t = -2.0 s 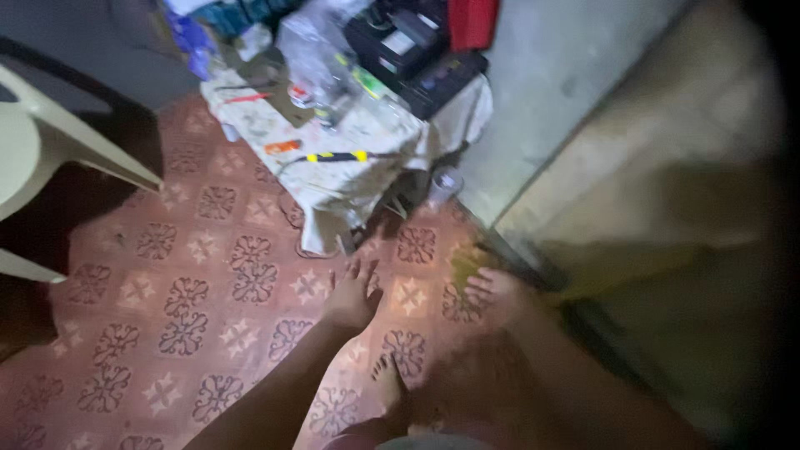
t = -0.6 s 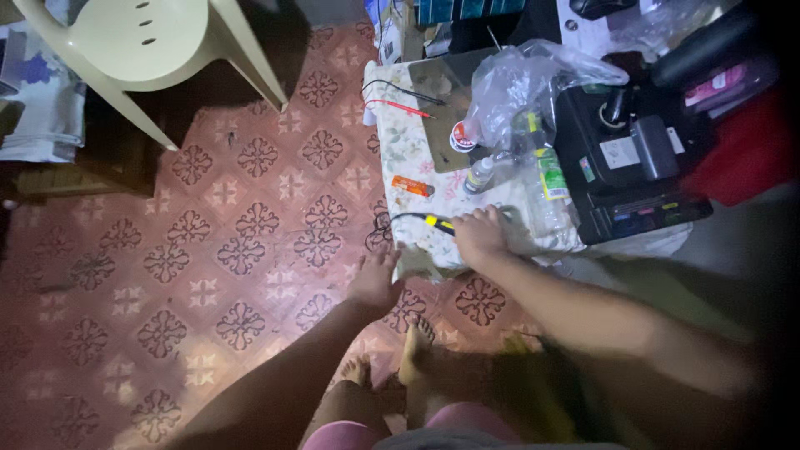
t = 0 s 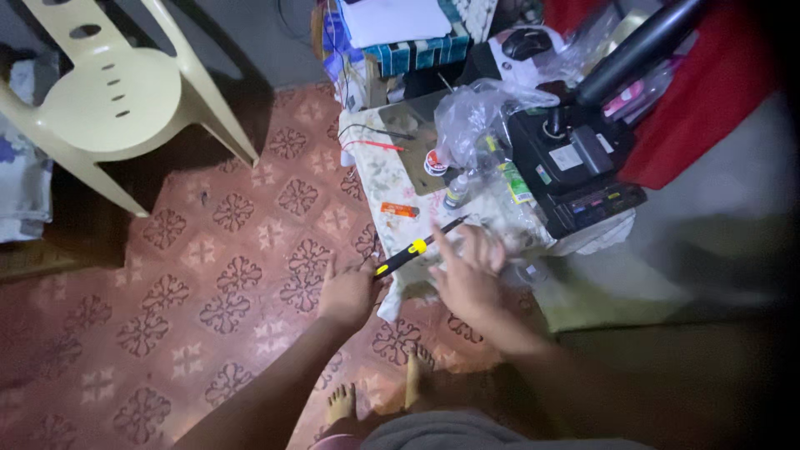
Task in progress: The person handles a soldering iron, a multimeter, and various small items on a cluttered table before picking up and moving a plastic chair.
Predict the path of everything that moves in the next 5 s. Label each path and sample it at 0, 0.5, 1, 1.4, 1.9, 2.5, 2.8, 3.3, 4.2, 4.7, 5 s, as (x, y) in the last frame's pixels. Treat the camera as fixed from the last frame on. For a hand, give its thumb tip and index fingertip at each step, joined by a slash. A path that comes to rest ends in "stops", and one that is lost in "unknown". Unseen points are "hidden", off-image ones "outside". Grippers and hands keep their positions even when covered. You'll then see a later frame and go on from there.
black and yellow soldering iron: (405, 256) (358, 292) (361, 307) (386, 256) (401, 257) (491, 258) (458, 287) (438, 276) (490, 246) (475, 231) (486, 222)
left hand: (385, 280)/(373, 264) (326, 324)/(316, 312) (334, 332)/(329, 309) (319, 286)/(329, 271) (383, 307)/(367, 247) (369, 326)/(377, 317) (371, 282)/(376, 265) (364, 238)/(370, 243) (287, 192)/(296, 199) (305, 191)/(318, 201) (274, 181)/(291, 198)
right hand: (429, 272)/(426, 229) (422, 295)/(407, 255) (373, 319)/(371, 299) (383, 295)/(387, 288) (377, 247)/(365, 256) (488, 216)/(486, 230) (420, 267)/(429, 264) (399, 275)/(400, 278) (456, 226)/(463, 226) (447, 207)/(445, 214) (463, 189)/(464, 203)

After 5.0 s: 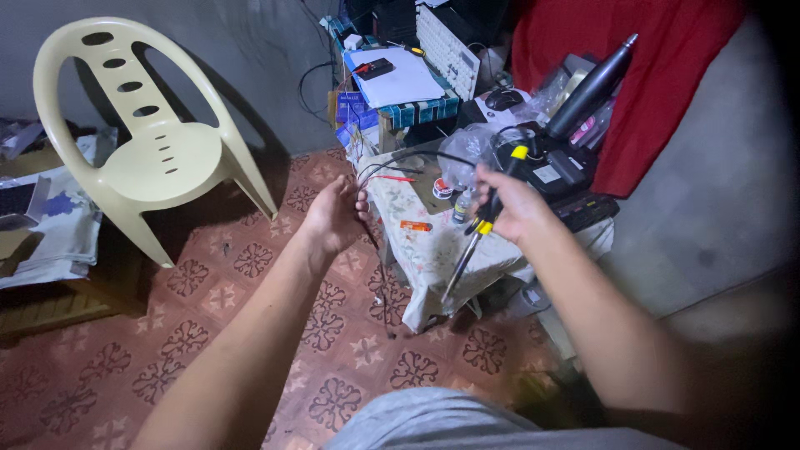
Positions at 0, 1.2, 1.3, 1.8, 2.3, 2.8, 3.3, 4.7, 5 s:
black and yellow soldering iron: (499, 195) (443, 216) (440, 221) (538, 235) (725, 247) outside outside outside outside
left hand: (341, 177)/(356, 184) (377, 187)/(396, 189) (385, 188)/(402, 188) (463, 172)/(472, 191) (626, 158)/(628, 163) outside outside outside/(788, 322) outside
right hand: (479, 169)/(481, 179) (408, 209)/(410, 209) (406, 219)/(407, 214) (504, 228)/(510, 228) (691, 254)/(668, 233) outside outside outside outside

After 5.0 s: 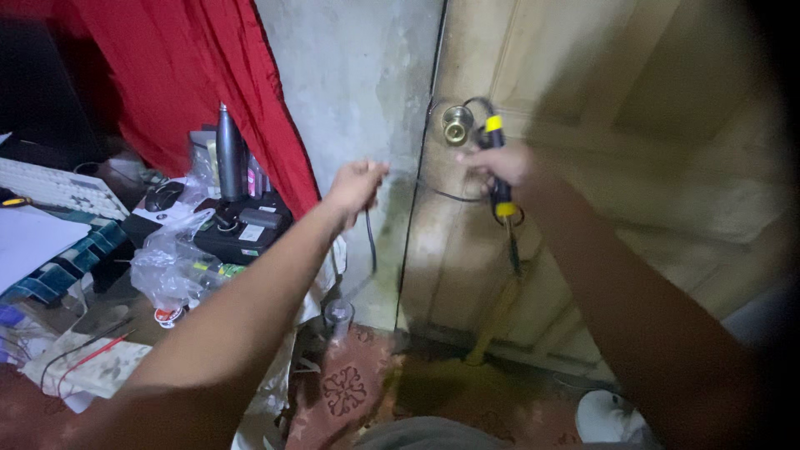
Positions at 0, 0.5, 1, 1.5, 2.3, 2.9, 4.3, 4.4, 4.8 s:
black and yellow soldering iron: (500, 172) (438, 206) (449, 173) (410, 228) (301, 339) (139, 385) (161, 348) (162, 350) (176, 341)
clear plastic bag: (170, 265) (170, 265) (170, 265) (170, 265) (170, 265) (170, 265) (166, 289) (166, 291) (184, 285)
left hand: (387, 167)/(385, 181) (391, 137)/(400, 140) (372, 231)/(374, 250) (372, 211)/(368, 208) (270, 314)/(294, 307) (117, 357)/(119, 367) (159, 321)/(163, 321) (159, 326)/(147, 328) (157, 360)/(143, 343)
right hand: (463, 154)/(476, 151) (402, 189)/(401, 195) (425, 143)/(426, 152) (373, 237)/(375, 230) (282, 359)/(277, 343) (171, 337)/(169, 335) (151, 317)/(154, 297) (144, 320)/(143, 300) (121, 319)/(112, 299)

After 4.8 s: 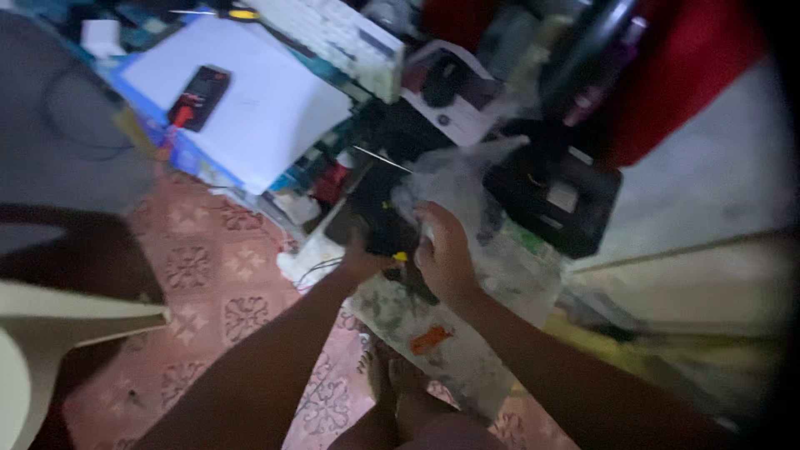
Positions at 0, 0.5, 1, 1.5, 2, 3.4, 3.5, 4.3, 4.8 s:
red and black test leads: (328, 266) (366, 268) (350, 281) (181, 184) (211, 270) (187, 190) (189, 192) (134, 133) (243, 165)
left hand: (397, 265)/(366, 230) (373, 273)/(359, 246) (281, 253)/(264, 246) (201, 195)/(156, 185) (236, 286)/(220, 270) (188, 170)/(201, 183) (194, 168)/(203, 185) (114, 135)/(154, 131) (174, 188)/(208, 185)
right hand: (426, 241)/(422, 212) (387, 284)/(369, 247) (337, 216)/(321, 197) (255, 244)/(258, 240) (293, 282)/(291, 254) (304, 230)/(304, 182) (250, 213)/(255, 142) (109, 159)/(118, 171) (180, 121)/(178, 132)

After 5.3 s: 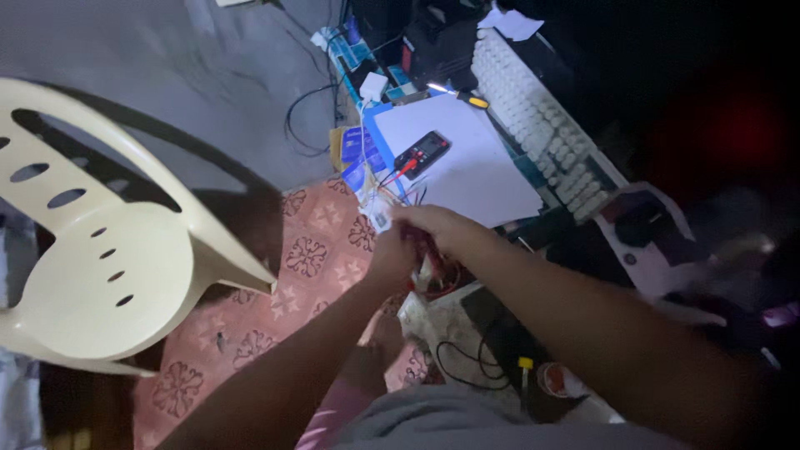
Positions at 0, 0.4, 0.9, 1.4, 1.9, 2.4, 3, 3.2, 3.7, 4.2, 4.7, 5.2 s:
black and yellow soldering iron: (525, 344) (525, 344) (525, 344) (525, 344) (525, 344) (525, 344) (501, 346) (486, 303) (487, 203) (512, 141) (473, 162) (450, 154)
black digital multimeter: (422, 155) (422, 155) (416, 157) (439, 127) stops
red and black test leads: (426, 250) (437, 199) (435, 173) (438, 153) (427, 145) stops
left hand: (411, 233)/(408, 234) (374, 177)/(370, 178) (410, 172)/(393, 171) (434, 122)/(423, 121) (438, 190)/(450, 174) (464, 262)/(469, 262) (436, 290)/(439, 292) (430, 270)/(432, 272) (477, 186)/(488, 206) (427, 168)/(427, 148) (448, 138)/(456, 130) (421, 160)/(435, 124)
right hand: (401, 202)/(397, 212) (428, 209)/(429, 208) (429, 161)/(444, 152) (423, 148)/(420, 134) (445, 195)/(465, 178) (457, 336)/(518, 323) (484, 356)/(511, 342) (472, 318)/(491, 314) (465, 222)/(479, 209) (492, 139)/(506, 138) (455, 154)/(472, 166) (467, 151)/(492, 166)

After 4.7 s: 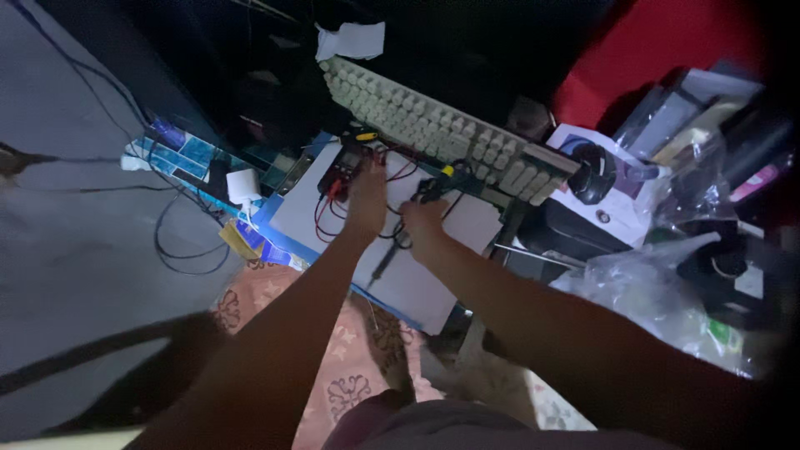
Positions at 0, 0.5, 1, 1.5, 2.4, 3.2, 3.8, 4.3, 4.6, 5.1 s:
black and yellow soldering iron: (425, 200) (398, 209) (388, 203) (401, 198) stops
clear plastic bag: (638, 288) (638, 288) (638, 288) (617, 286) (588, 296) (614, 313) (613, 314) (607, 319) (595, 320) (577, 345)
clear plastic bottle with green label: (720, 337) (720, 337) (720, 337) (720, 337) (679, 320) (681, 303) (725, 308) (695, 286) (698, 284) (646, 284)
left hand: (376, 186)/(378, 172) (374, 235)/(361, 188) (394, 247)/(392, 214) (456, 271)/(449, 228) (541, 294)/(524, 303) (548, 329)/(524, 313) (551, 323)/(523, 303) (538, 335)/(510, 310) (529, 340)/(504, 316) (503, 335)/(498, 324)
right hand: (403, 205)/(423, 201) (425, 207)/(457, 201) (438, 213)/(449, 203) (633, 279)/(642, 285) (652, 331)/(667, 309) (680, 335)/(696, 289) (699, 347)/(737, 296) (742, 273)/(718, 265) (750, 269)/(722, 265) (650, 316)/(662, 270)

